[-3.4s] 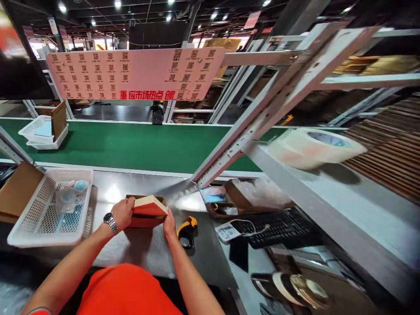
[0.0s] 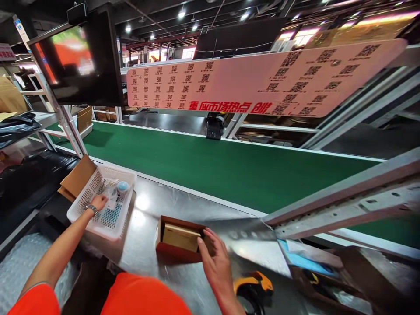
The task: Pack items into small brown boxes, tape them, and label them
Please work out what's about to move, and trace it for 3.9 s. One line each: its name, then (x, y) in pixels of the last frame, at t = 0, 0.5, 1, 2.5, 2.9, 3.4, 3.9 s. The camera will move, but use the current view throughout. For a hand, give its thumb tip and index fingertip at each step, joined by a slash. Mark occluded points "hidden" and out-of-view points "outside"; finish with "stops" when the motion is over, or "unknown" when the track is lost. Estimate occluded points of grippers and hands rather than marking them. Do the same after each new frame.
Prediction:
clear bubble wrap bag: (110, 193) (147, 221) (152, 226) (156, 208) (153, 220) (152, 225) (151, 216)
round blue and white container: (111, 190) (111, 190) (111, 190) (148, 219) (145, 222) (149, 226) (149, 225)
left hand: (114, 197)/(109, 201) (139, 206)/(138, 212) (136, 195)/(137, 208) (147, 219)/(151, 224) (147, 226)/(149, 226) (148, 230)/(148, 216) unknown
right hand: (199, 238)/(201, 231) (163, 219)/(162, 208) unknown

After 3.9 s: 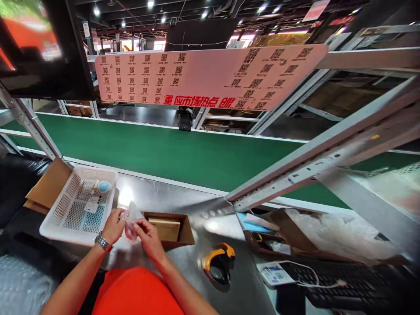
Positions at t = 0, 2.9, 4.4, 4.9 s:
clear bubble wrap bag: (133, 220) (136, 226) (127, 239) (125, 236)
round blue and white container: (104, 186) (115, 204) (124, 242) (122, 233)
right hand: (132, 225)/(131, 230) (140, 215)/(141, 220) (131, 245)/(127, 237) (133, 248)/(132, 235)

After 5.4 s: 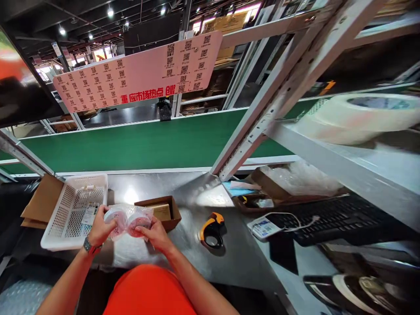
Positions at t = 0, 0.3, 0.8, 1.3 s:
clear bubble wrap bag: (128, 220) (142, 208) (150, 203) (156, 200)
round blue and white container: (138, 224) (151, 208) hidden hidden
round blue and white container: (115, 220) (132, 208) hidden hidden
left hand: (117, 217)/(112, 211) (135, 212)/(137, 206) unknown
right hand: (134, 227)/(135, 221) (153, 211)/(150, 203) unknown

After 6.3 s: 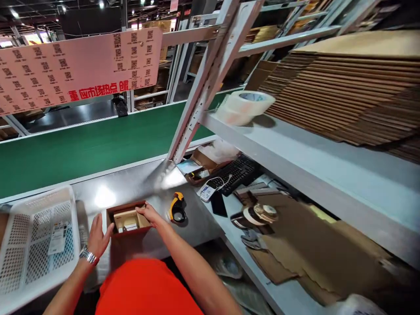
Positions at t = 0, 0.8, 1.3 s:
left hand: (113, 224)/(107, 212) (125, 219)/(112, 214) unknown
right hand: (134, 207)/(138, 204) (139, 203)/(138, 207) (143, 215)/(141, 208)

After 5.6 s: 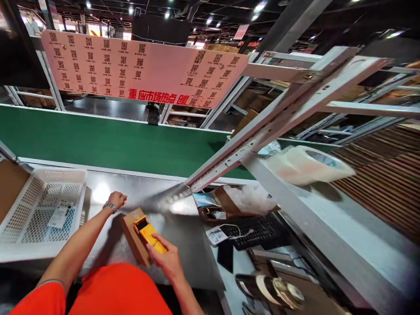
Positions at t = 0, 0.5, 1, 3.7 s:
small brown cardboard box: (136, 238) (140, 235) (139, 236) (146, 226)
yellow tape dispenser: (148, 235) (150, 232) hidden (182, 242)
left hand: (128, 196)/(127, 203) (136, 214)/(132, 218) (140, 213)/(131, 222) (68, 208)/(65, 209)

